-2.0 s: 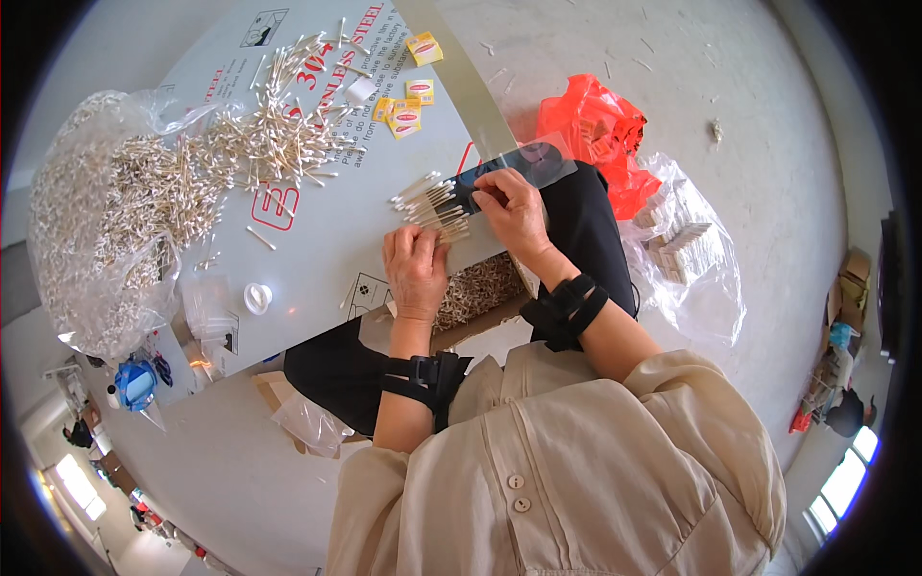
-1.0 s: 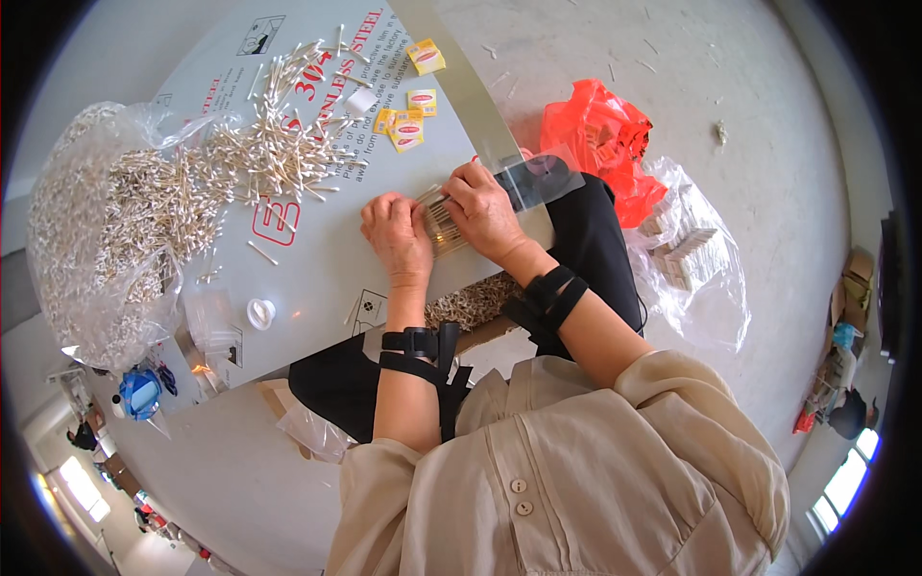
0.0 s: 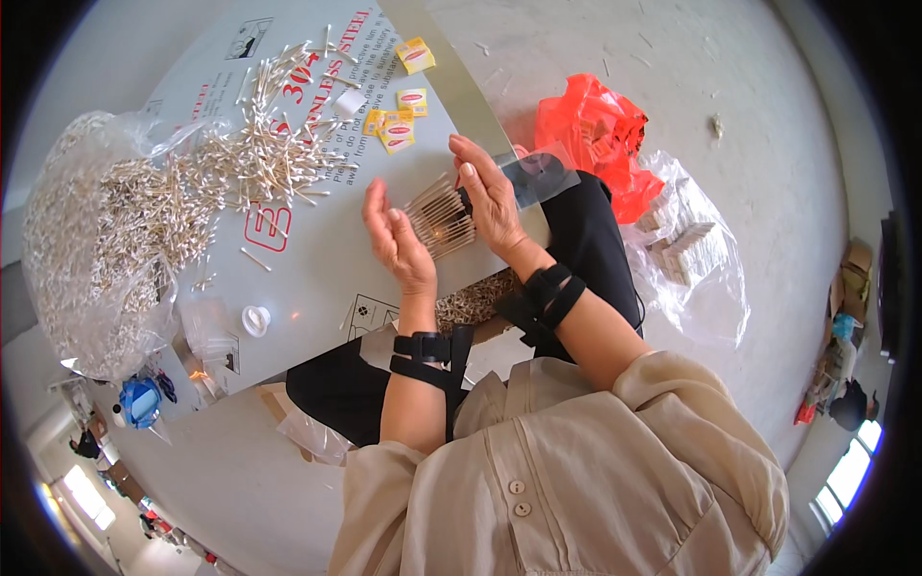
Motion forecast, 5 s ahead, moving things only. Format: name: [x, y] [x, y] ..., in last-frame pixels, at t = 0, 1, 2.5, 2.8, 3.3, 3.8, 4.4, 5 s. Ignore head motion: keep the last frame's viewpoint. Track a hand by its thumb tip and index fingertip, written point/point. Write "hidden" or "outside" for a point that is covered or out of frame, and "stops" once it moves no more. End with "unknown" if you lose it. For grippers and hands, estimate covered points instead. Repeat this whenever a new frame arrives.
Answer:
dark blue flat plate: [519, 181] [519, 181] [508, 197] [506, 196] [504, 193] [503, 191] [511, 190] [494, 200]
right hand: [462, 166]/[454, 142] [474, 178]/[462, 160] [484, 223]/[479, 215] [483, 218]/[474, 209] [477, 218]/[472, 208] [476, 211]/[467, 202] [468, 195]/[461, 189] [452, 189]/[458, 189]

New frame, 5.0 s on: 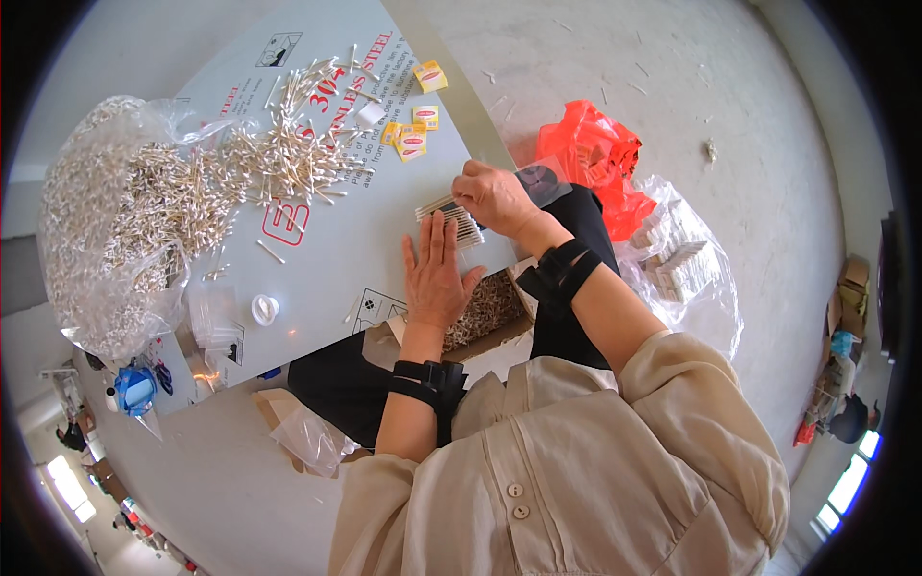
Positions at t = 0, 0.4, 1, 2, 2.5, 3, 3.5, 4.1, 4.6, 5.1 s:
bundle of cotton swabs: [451, 225] [454, 230] [460, 224] [476, 215] [477, 213] [478, 212] [480, 210] [480, 208] [482, 207] hidden
left hand: [480, 268]/[452, 219] [474, 262]/[444, 220] [433, 218]/[424, 194] [491, 250]/[470, 200] unknown
right hand: [459, 198]/[465, 198] [453, 180]/[450, 177] [481, 198]/[472, 184] [504, 231]/[486, 195] [511, 205]/[516, 195] stops

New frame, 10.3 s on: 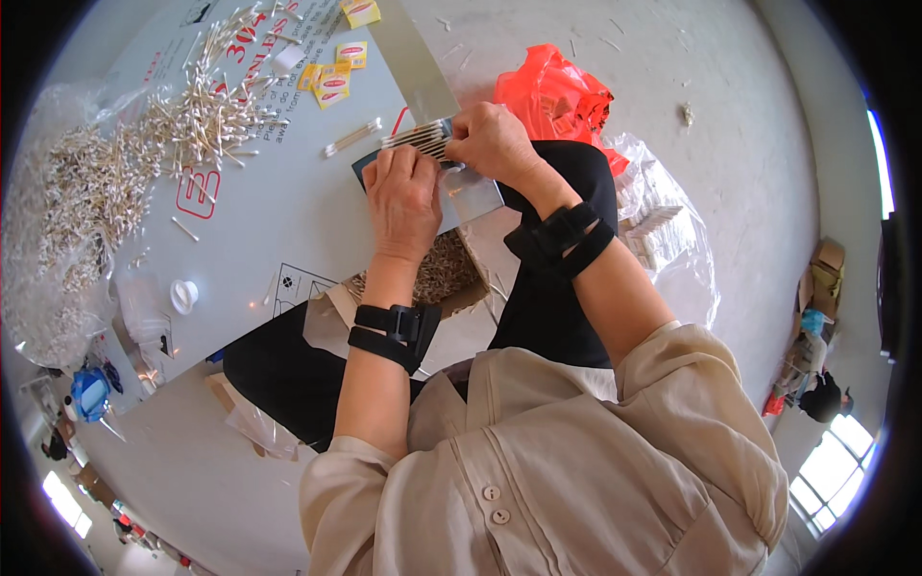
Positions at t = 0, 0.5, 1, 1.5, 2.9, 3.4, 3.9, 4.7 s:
bundle of cotton swabs: [419, 147] [420, 147] [422, 151] [422, 152] [422, 146] [416, 146] [427, 155] [438, 156]
left hand: [439, 176]/[436, 168] [439, 165]/[434, 155] [413, 159]/[418, 159] [430, 158]/[428, 158] [422, 173]/[429, 167] [444, 166]/[425, 113] [466, 184]/[437, 132] [463, 177]/[429, 121]
right hand: [448, 148]/[457, 143] [451, 146]/[466, 142] [456, 143]/[469, 139] [452, 144]/[465, 140] [459, 148]/[471, 145] [461, 149]/[474, 146] [457, 152]/[467, 152] [466, 140]/[466, 125]

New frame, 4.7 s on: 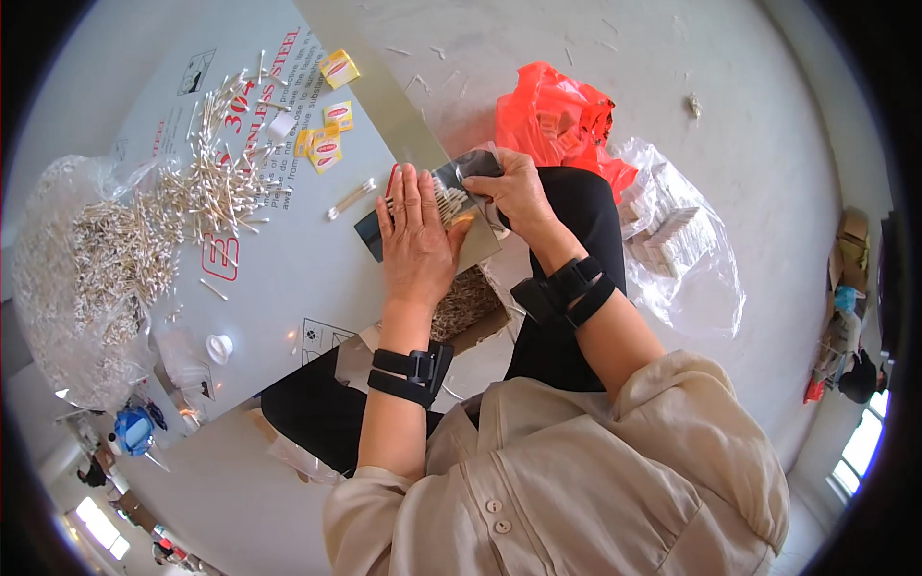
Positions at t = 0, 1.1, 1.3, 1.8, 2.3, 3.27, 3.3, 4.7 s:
dark blue flat plate: [431, 202] [388, 224] [388, 224] [420, 200] [414, 205] [428, 205] stops
small clear plastic bag: [475, 168] [453, 163] [458, 160] [470, 154] [472, 156] [471, 169] stops
left hand: [463, 220]/[422, 171] [466, 212]/[420, 166] [474, 209]/[419, 164] [433, 236]/[426, 230] [435, 217]/[435, 219] [397, 206]/[365, 176] [395, 203]/[363, 175] unknown
right hand: [462, 182]/[461, 167] [448, 191]/[453, 187] [447, 190]/[454, 186] [451, 189]/[460, 183] [447, 187]/[459, 184] [493, 152]/[491, 166] [487, 155]/[486, 170] [468, 189]/[471, 194]

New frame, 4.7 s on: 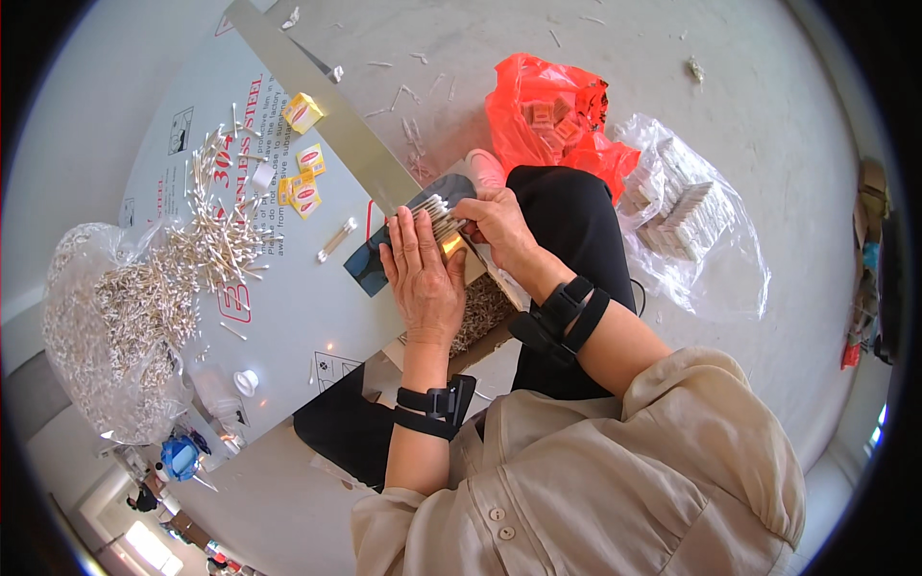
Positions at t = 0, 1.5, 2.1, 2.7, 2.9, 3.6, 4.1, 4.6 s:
right hand: [452, 208]/[456, 214] [452, 210]/[462, 216] [450, 198]/[456, 207] [444, 208]/[453, 214] [446, 207]/[451, 212] [458, 205]/[465, 213] [459, 200]/[465, 211] [435, 186]/[436, 195]

